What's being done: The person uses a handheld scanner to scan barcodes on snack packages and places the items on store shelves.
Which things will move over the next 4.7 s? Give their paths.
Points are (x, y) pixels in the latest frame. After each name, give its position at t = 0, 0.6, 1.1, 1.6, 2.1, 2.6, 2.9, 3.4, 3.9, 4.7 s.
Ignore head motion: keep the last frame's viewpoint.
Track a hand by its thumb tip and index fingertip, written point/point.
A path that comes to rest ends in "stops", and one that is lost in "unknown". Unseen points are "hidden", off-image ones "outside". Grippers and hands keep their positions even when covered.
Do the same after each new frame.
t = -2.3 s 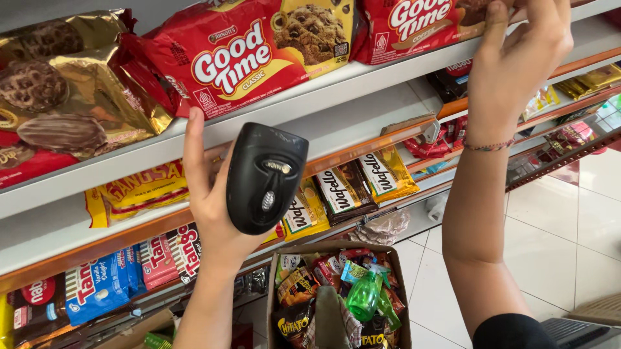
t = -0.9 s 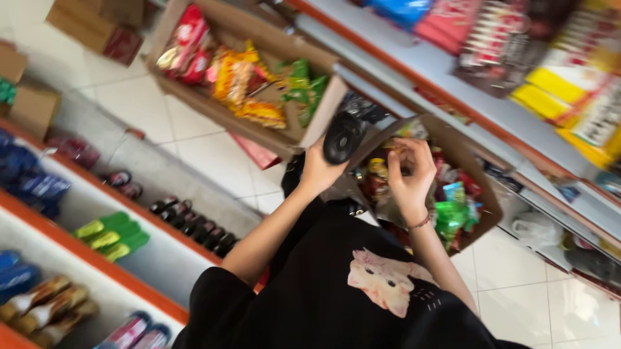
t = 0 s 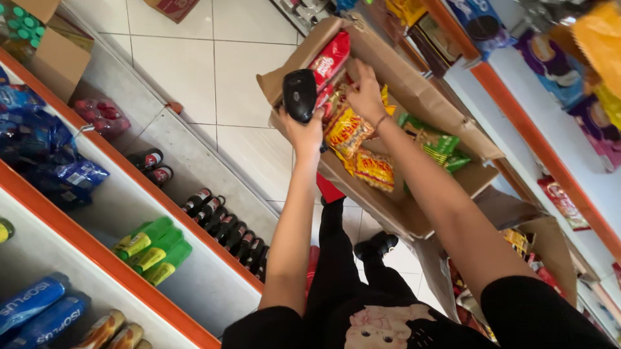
black handheld barcode scanner: (300, 94) (302, 115) (400, 190) (446, 233) (455, 190) (474, 250) (489, 301) (599, 333) outside hidden
red and gold Good Time Choco Dip cookie pack: (329, 60) (361, 101) (472, 179) (564, 239) (589, 300) (584, 336) outside outside hidden hidden
left hand: (321, 109)/(292, 99) (322, 133)/(314, 125) (404, 210)/(399, 185) (441, 255)/(447, 227) (445, 233)/(458, 209) (458, 288)/(494, 250) (470, 331)/(534, 261) outside unknown
right hand: (349, 88)/(354, 57) (381, 111)/(397, 92) (477, 176)/(479, 161) (487, 229)/(517, 229) (469, 277)/(486, 280) (492, 269)/(513, 244) (555, 296)/(586, 281) outside outside unknown

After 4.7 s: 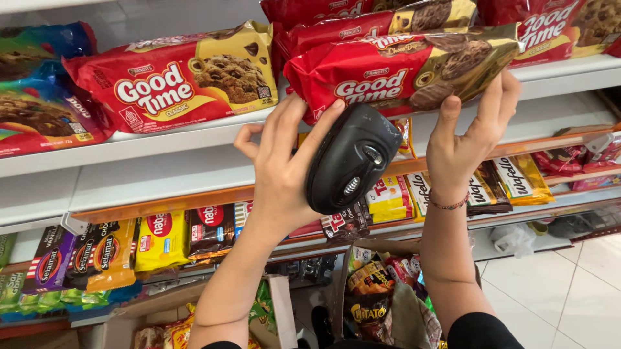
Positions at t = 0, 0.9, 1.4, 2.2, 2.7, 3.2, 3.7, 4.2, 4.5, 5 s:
black handheld barcode scanner: (351, 158) (346, 140) (348, 131) (218, 273) (208, 178) (170, 152) (115, 172) (124, 173) (151, 165) (166, 208)
red and gold Good Time Choco Dip cookie pack: (400, 70) (380, 60) (384, 59) hidden hidden (242, 105) stops
red and yellow Good Time Classic cookie pack: (177, 83) (177, 83) (177, 83) hidden hidden (206, 99) (163, 109) (181, 105) (213, 99) hidden
left hand: (356, 177)/(335, 104) (354, 157)/(320, 91) (351, 169)/(322, 88) (233, 285)/(210, 262) (222, 204)/(157, 161) (192, 176)/(124, 140) (147, 195)/(114, 169) (154, 190)/(96, 152) (179, 184)/(144, 152) (187, 223)/(153, 197)
right hand: (449, 93)/(487, 66) (436, 72)/(464, 70) (447, 76)/(462, 73) (301, 170)/(301, 164) (264, 127)/(261, 108) (255, 130)/(253, 106) (260, 133)/(244, 93) (251, 148)/(247, 102) (269, 153)/(265, 117) (277, 173)/(267, 141)

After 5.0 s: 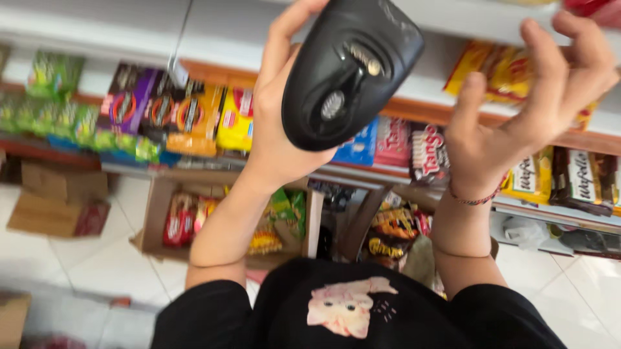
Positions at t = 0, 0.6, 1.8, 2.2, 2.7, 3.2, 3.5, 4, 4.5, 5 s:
black handheld barcode scanner: (347, 74) (226, 219) (244, 203) (251, 206) (320, 240) (352, 206) (384, 216) (358, 225) (377, 280) (364, 254)
green Rasa peanut bag: (281, 206) (281, 206) (246, 200) (277, 220) (337, 251) (360, 265) (374, 270) (414, 226) (415, 221) (402, 225)
left hand: (356, 104)/(345, 52) (241, 231)/(238, 228) (247, 228)/(257, 207) (246, 237)/(264, 208) (305, 256)/(325, 217) (335, 233)/(351, 212) (362, 242)/(379, 221) (353, 248)/(349, 225) (373, 296)/(376, 279) (363, 281)/(367, 231)
right hand: (470, 88)/(514, 38) (300, 213)/(296, 204) (279, 238)/(275, 232) (297, 231)/(314, 203) (329, 256)/(341, 222) (359, 275)/(368, 235) (361, 272)/(374, 239) (412, 227)/(408, 215) (428, 228)/(420, 215) (432, 259)/(426, 231)

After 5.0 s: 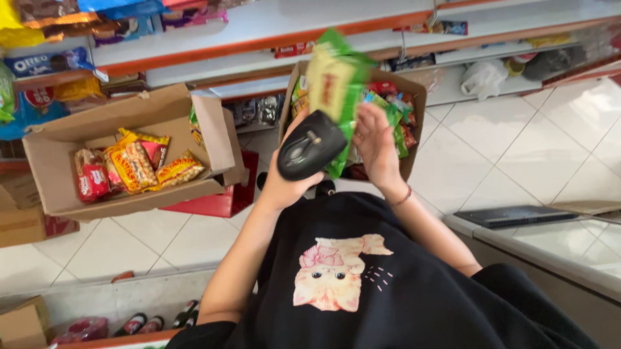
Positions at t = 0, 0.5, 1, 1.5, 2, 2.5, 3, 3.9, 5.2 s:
black handheld barcode scanner: (310, 145) (293, 139) (366, 83) outside outside (361, 58) (331, 149) (193, 182) (122, 165)
green Rasa peanut bag: (337, 92) (350, 111) (433, 13) outside outside outside stops
yellow Gangsar peanut bag: (131, 166) (131, 166) (131, 166) (131, 166) (131, 166) (131, 166) (131, 166) (131, 166) (148, 148)
left hand: (320, 173)/(306, 118) (304, 182)/(316, 122) (376, 110)/(385, 39) outside outside (373, 81)/(373, 62) (337, 169)/(336, 157) (209, 191)/(204, 187) (139, 188)/(148, 156)
right hand: (388, 123)/(375, 97) (369, 132)/(358, 104) (460, 20)/outside outside outside (463, 11)/outside (364, 131)/(368, 112) (233, 160)/(227, 151) (199, 157)/(187, 145)

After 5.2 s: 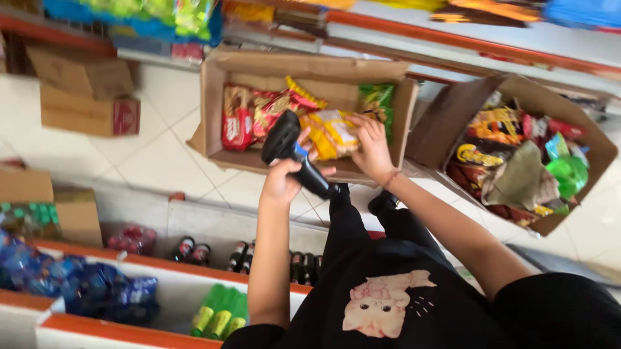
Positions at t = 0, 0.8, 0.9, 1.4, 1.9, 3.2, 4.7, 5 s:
black handheld barcode scanner: (282, 138) (499, 215) (527, 236) (602, 208) (620, 276) outside outside outside
yellow Gangsar peanut bag: (330, 134) (583, 273) (602, 297) outside outside outside outside outside
left hand: (297, 170)/(308, 133) (472, 248)/(517, 221) (494, 265)/(547, 239) (571, 239)/(597, 219) (610, 301)/(618, 275) outside outside outside
right hand: (352, 146)/(351, 132) outside/(598, 230) outside/(604, 255) (620, 302)/outside outside outside outside outside

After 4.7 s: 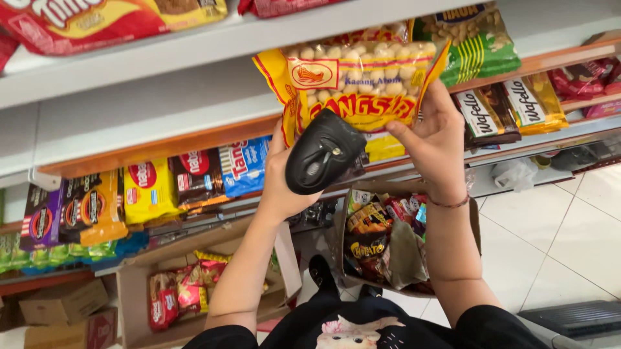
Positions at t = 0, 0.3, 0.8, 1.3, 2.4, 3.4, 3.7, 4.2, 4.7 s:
black handheld barcode scanner: (323, 152) (328, 134) (326, 127) (313, 126) (273, 232) (190, 255) (220, 259) (224, 261) (191, 272)
yellow Gangsar peanut bag: (351, 87) (351, 73) (348, 69) (347, 65) (319, 94) hidden hidden hidden hidden
yellow Gangsar peanut bag: (237, 280) (237, 280) (237, 280) (237, 280) (237, 280) (237, 280) (237, 271) (234, 277) (209, 259)
left hand: (333, 170)/(328, 136) (337, 156)/(320, 109) (334, 151)/(311, 97) (319, 142)/(303, 96) (288, 247)/(277, 231) (203, 262)/(200, 260) (223, 268)/(216, 268) (221, 277)/(223, 271) (200, 301)/(205, 273)
right hand: (386, 123)/(413, 68) (387, 97)/(428, 51) (384, 71)/(406, 46) (395, 84)/(402, 54) (329, 201)/(325, 183) (246, 263)/(243, 252) (248, 261)/(254, 253) (242, 268)/(245, 265) (225, 287)/(227, 279)

